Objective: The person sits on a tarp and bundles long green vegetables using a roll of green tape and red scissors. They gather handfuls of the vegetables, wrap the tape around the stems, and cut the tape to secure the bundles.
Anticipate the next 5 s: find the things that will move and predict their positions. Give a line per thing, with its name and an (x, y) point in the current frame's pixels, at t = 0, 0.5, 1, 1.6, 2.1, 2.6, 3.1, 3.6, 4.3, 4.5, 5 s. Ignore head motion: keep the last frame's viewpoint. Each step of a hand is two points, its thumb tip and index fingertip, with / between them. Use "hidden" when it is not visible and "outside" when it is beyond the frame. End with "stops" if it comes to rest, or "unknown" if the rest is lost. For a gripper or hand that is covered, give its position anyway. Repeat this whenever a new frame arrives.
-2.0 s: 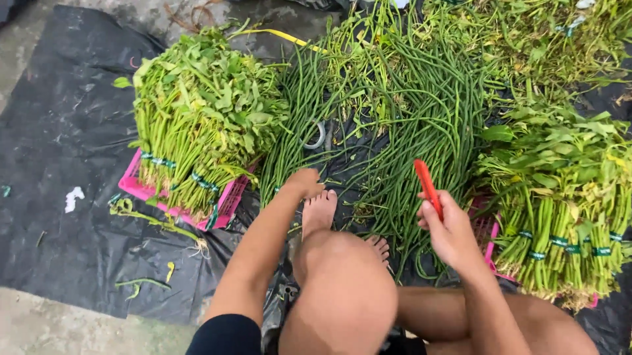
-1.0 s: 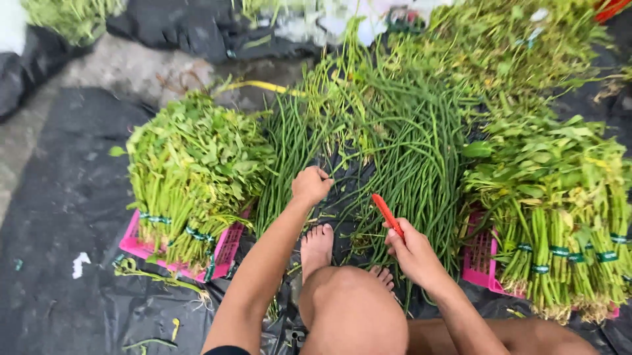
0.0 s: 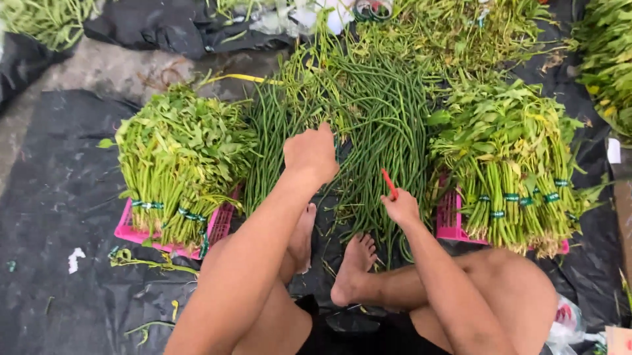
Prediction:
red utility knife: (389, 183) (383, 193) (390, 192) (393, 195) (397, 194) (400, 175) (396, 131) (412, 128) (419, 157) (401, 173) (396, 180)
roll of green tape: (338, 146) (330, 141) (324, 137) (338, 189) (350, 230) stops
handful of long green beans: hidden hidden hidden hidden hidden (390, 197) (380, 175) (435, 199) (395, 139) (391, 144) (392, 146)
left hand: (326, 162)/(320, 131) (328, 179)/(325, 159) (329, 161)/(325, 134) (338, 177)/(328, 153) (342, 157)/(320, 145) (341, 162)/(322, 146) (366, 168)/(378, 151) (419, 166)/(425, 172) (394, 155)/(392, 151) (387, 161)/(384, 156) (384, 156)/(381, 154)
right hand: (385, 198)/(390, 203) (383, 207)/(387, 212) (385, 204)/(389, 208) (383, 206)/(394, 210) (382, 203)/(391, 208) (384, 183)/(390, 184) (378, 140)/(384, 147) (411, 146)/(405, 148) (409, 155)/(401, 168) (389, 171)/(388, 188) (380, 176)/(377, 199)

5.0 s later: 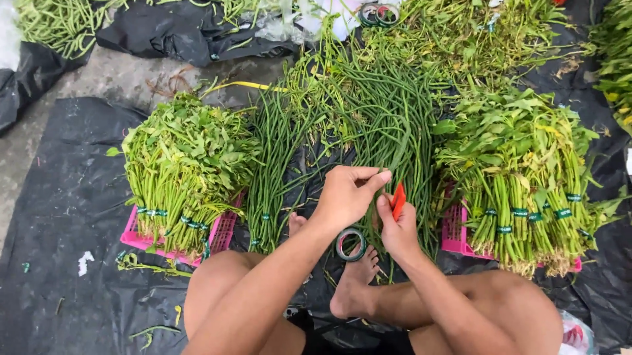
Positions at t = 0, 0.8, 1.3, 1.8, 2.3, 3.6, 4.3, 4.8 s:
red utility knife: (398, 201) (376, 209) (384, 209) (455, 198) (459, 189) (425, 185) (442, 174) (445, 174)
handful of long green beans: (393, 166) (329, 145) (374, 148) (411, 177) (408, 186) (397, 189) stops
left hand: (382, 177)/(381, 174) (320, 121)/(331, 113) (367, 153)/(377, 158) (391, 185)/(401, 185) (390, 189)/(398, 194) (391, 192)/(389, 208) (388, 187)/(387, 198) (387, 190)/(387, 198)
right hand: (381, 197)/(377, 220) (358, 208)/(374, 227) (368, 197)/(362, 208) (415, 183)/(429, 212) (415, 186)/(439, 206) (400, 189)/(400, 184) (418, 179)/(415, 179) (415, 181)/(417, 176)

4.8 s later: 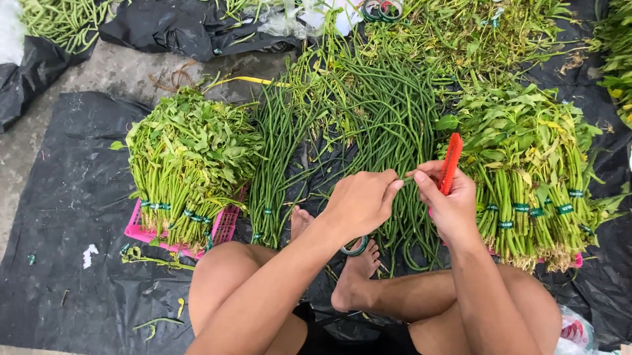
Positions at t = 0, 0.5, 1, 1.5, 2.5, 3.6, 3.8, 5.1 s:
red utility knife: (449, 166) (434, 162) (404, 185) (412, 192) (450, 143) (527, 148) (561, 169) (579, 149)
handful of long green beans: (405, 178) (372, 146) (334, 154) (358, 180) (453, 171) (453, 151) (464, 160) (428, 147)
left hand: (391, 181)/(391, 190) (369, 154)/(363, 157) (335, 158)/(323, 160) (358, 185)/(343, 184) (445, 177)/(436, 169) (436, 165)/(472, 136) (447, 172)/(486, 144) (439, 129)/(443, 117)
right hand: (419, 173)/(421, 168) (415, 169)/(411, 170) (395, 197)/(404, 202) (406, 200)/(414, 199) (425, 166)/(429, 168) (468, 161)/(494, 171) (481, 182)/(515, 199) (496, 162)/(528, 167)

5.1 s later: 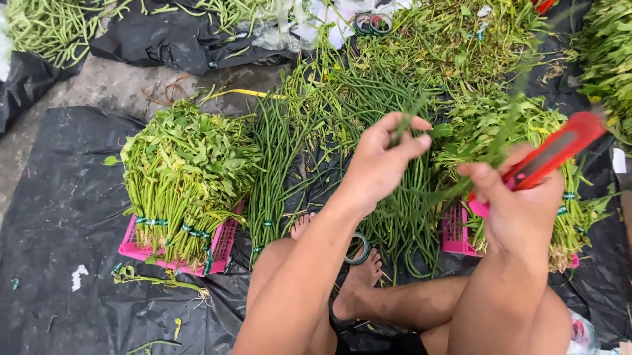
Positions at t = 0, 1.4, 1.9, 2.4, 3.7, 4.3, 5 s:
red utility knife: (545, 158) (520, 159) (498, 133) (434, 133) (417, 175) (419, 182) (426, 179)
handful of long green beans: (415, 158) (443, 150) (437, 133) (370, 104) (369, 156) (369, 160) (372, 164)
left hand: (424, 141)/(427, 130) (439, 146)/(449, 170) (431, 144)/(438, 150) (369, 111)/(376, 116) (372, 136)/(388, 129) (359, 133)/(385, 123) (359, 129)/(391, 121)
right hand: (476, 170)/(504, 174) (463, 175)/(489, 170) (461, 142)/(471, 146) (407, 143)/(405, 144) (375, 183)/(386, 178) (379, 180)/(385, 177) (387, 179)/(389, 177)

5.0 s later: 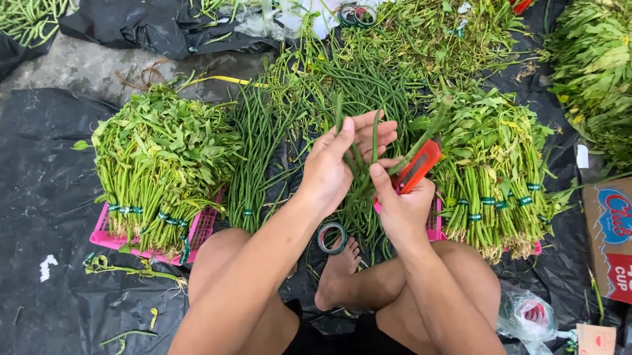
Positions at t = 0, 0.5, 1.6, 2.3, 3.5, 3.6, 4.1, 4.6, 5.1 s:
red utility knife: (414, 169) (398, 169) (412, 170) (367, 201) (410, 155) (422, 155) (466, 194) (478, 204) (544, 237)
handful of long green beans: (361, 153) (362, 160) (310, 142) (282, 114) (309, 118) (313, 118) (334, 123) (332, 124) (308, 116)
left hand: (350, 117)/(381, 110) (345, 127)/(365, 150) (297, 105)/(320, 134) (284, 104)/(301, 137) (313, 107)/(325, 138) (316, 107)/(330, 139) (343, 119)/(349, 148) (341, 120)/(348, 148) (318, 110)/(324, 134)
right hand: (376, 168)/(377, 167) (356, 170)/(360, 169) (393, 175)/(390, 169) (372, 213)/(370, 214) (395, 155)/(382, 145) (406, 157)/(392, 138) (428, 193)/(420, 179) (412, 207)/(432, 178) (598, 235)/(574, 233)

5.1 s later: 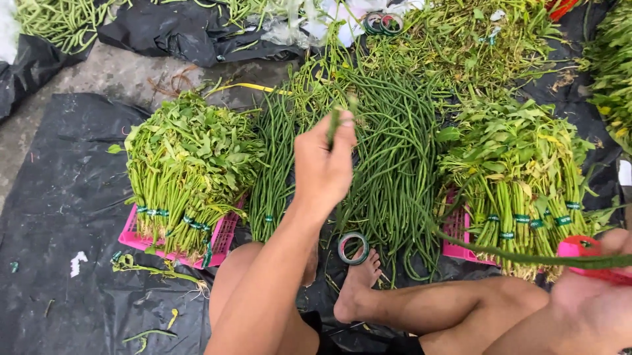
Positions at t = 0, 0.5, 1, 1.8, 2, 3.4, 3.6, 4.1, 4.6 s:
red utility knife: (592, 262) (482, 214) (471, 207) (476, 194) (484, 194) (461, 184) (456, 167) (392, 221) (370, 225)
handful of long green beans: (339, 128) (377, 143) (420, 167) (419, 179) (424, 176) (410, 160) (353, 138) (258, 123) (271, 111)
left hand: (350, 123)/(355, 147) (387, 136)/(398, 162) (427, 158)/(446, 166) (431, 157)/(465, 148) (424, 154)/(463, 143) (425, 139)/(444, 163) (344, 117)/(364, 139) (258, 117)/(272, 117) (272, 106)/(290, 94)
right hand: outside/(629, 260) (423, 204)/(440, 197) (420, 191)/(431, 190) (419, 186)/(434, 183) (428, 184)/(442, 184) (412, 172)/(416, 161) (433, 166)/(425, 165) (386, 228)/(390, 236) (367, 239)/(371, 239)

